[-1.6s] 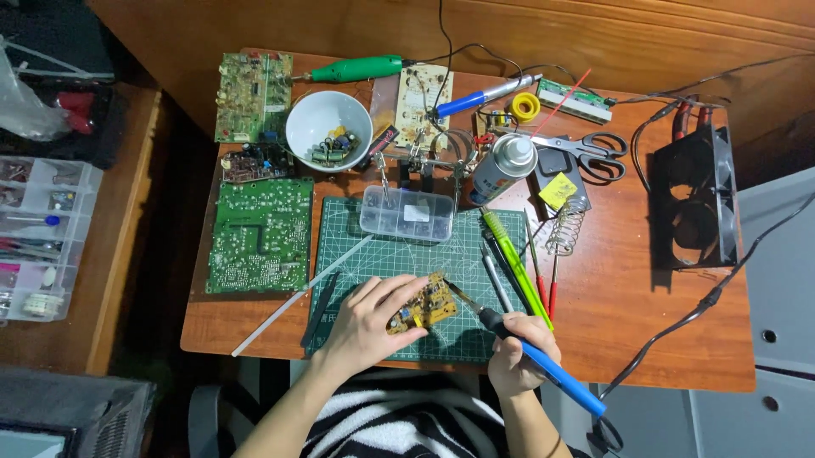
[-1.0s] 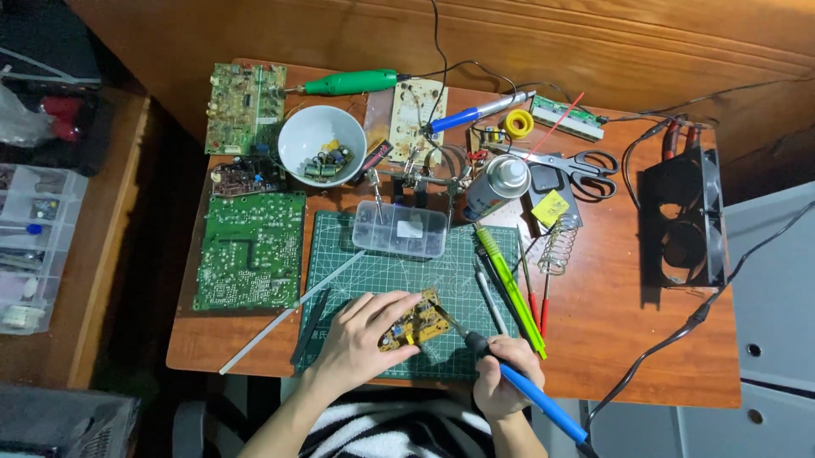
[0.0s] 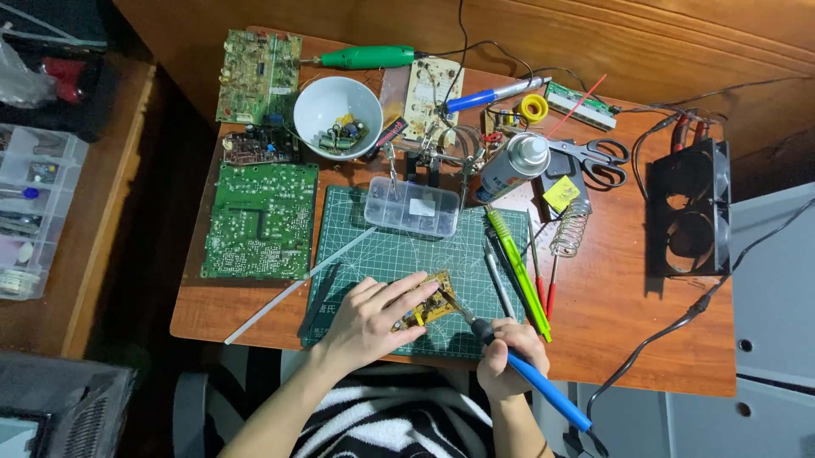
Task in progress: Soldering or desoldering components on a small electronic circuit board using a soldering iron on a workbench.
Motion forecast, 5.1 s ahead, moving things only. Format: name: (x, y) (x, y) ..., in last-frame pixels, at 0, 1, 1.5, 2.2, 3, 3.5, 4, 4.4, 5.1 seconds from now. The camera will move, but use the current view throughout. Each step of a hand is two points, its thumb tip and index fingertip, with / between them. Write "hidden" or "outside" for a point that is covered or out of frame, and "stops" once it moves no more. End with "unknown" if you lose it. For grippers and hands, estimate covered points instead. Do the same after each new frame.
small yellow-brown circuit board: (425, 303) (426, 303) (427, 303) (425, 303) (425, 304) (415, 288) (406, 278) stops
blue-handled soldering iron: (517, 363) (514, 360) (517, 360) (517, 364) (512, 362) (552, 357) (525, 347) (520, 346) (507, 334)
left hand: (426, 328)/(433, 285) (427, 328)/(433, 286) (427, 329)/(434, 285) (428, 326)/(434, 288) (427, 323)/(435, 288) (417, 304)/(407, 268) (408, 291)/(395, 255) (414, 298)/(403, 265) (414, 300)/(401, 274)
right hand: (501, 345)/(500, 340) (497, 343)/(497, 337) (503, 345)/(502, 338) (503, 350)/(501, 341) (495, 346)/(495, 340) (545, 348)/(545, 337) (511, 330)/(509, 323) (506, 332)/(510, 318) (489, 324)/(505, 312)

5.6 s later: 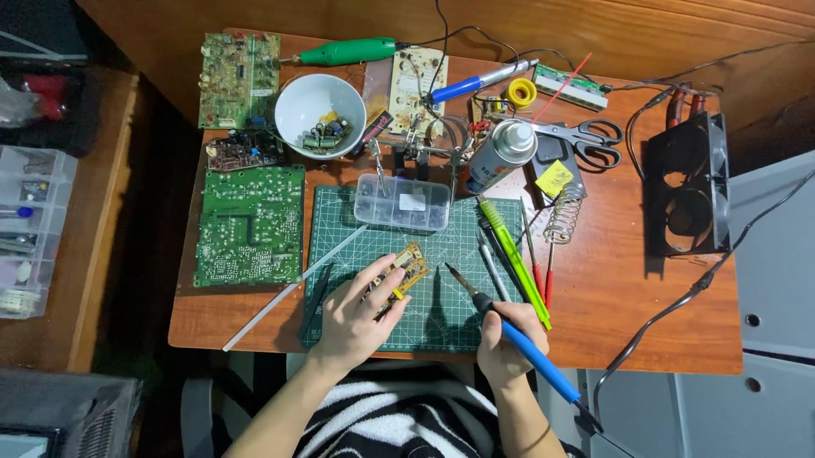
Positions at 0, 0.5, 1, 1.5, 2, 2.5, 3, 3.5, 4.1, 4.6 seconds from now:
blue-handled soldering iron: (511, 331) (509, 331) (501, 342) (491, 337) (484, 333) (483, 334) (484, 333) (489, 328) stops
right hand: (493, 315)/(496, 307) (492, 315)/(495, 309) (486, 331)/(490, 318) (470, 321)/(471, 312) (462, 318)/(465, 312) (462, 318)/(464, 311) (463, 318)/(466, 310) (470, 311)/(472, 306) (466, 319)/(468, 310) (472, 316)/(475, 307)

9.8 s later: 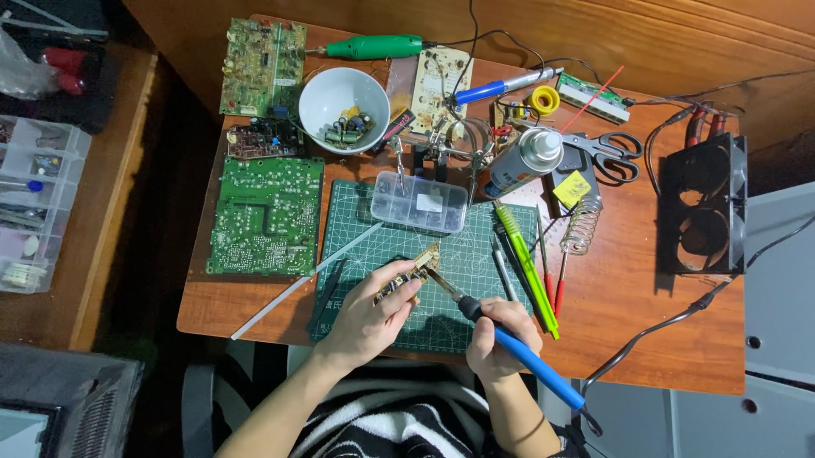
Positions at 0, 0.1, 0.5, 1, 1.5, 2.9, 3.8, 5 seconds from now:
left hand: (408, 296)/(416, 282) (410, 297)/(415, 280) (410, 300)/(405, 261) (415, 298)/(415, 256) stops

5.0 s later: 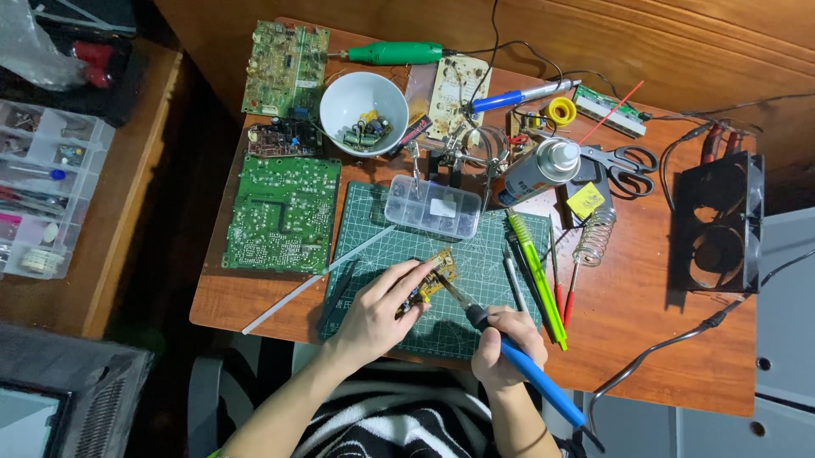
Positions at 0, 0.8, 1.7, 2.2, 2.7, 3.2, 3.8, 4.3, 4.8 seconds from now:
right hand: (491, 332)/(494, 323) (490, 335)/(492, 325) (485, 334)/(489, 324) (476, 330)/(478, 322) (477, 333)/(480, 327) (477, 333)/(478, 327) (485, 336)/(488, 326) (490, 333)/(493, 326) (483, 331)/(486, 323)

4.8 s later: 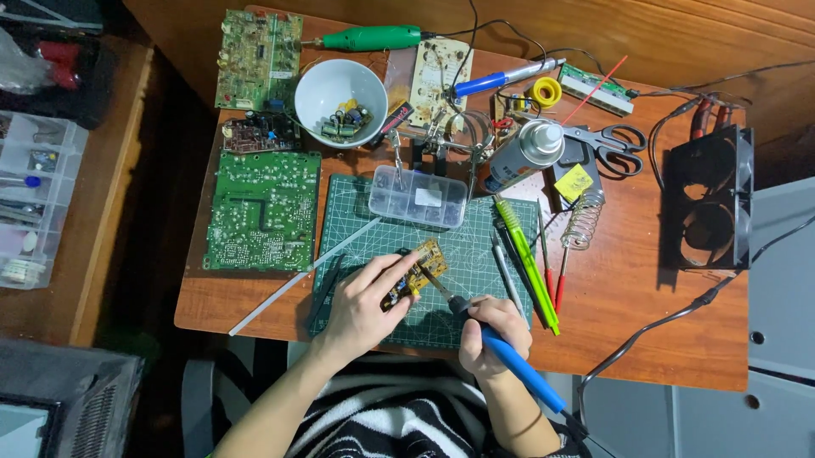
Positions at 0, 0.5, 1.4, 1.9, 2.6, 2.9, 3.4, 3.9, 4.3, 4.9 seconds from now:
blue-handled soldering iron: (492, 338) (498, 340) (494, 333) (512, 338) (499, 332) stops
right hand: (471, 321)/(473, 313) (481, 327)/(483, 319) (477, 318)/(479, 310) (500, 323)/(497, 317) (483, 315)/(485, 312) (478, 316)/(479, 312) (477, 317)/(478, 313) (484, 319)/(484, 313) (480, 301)/(479, 307) (477, 304)/(476, 308)

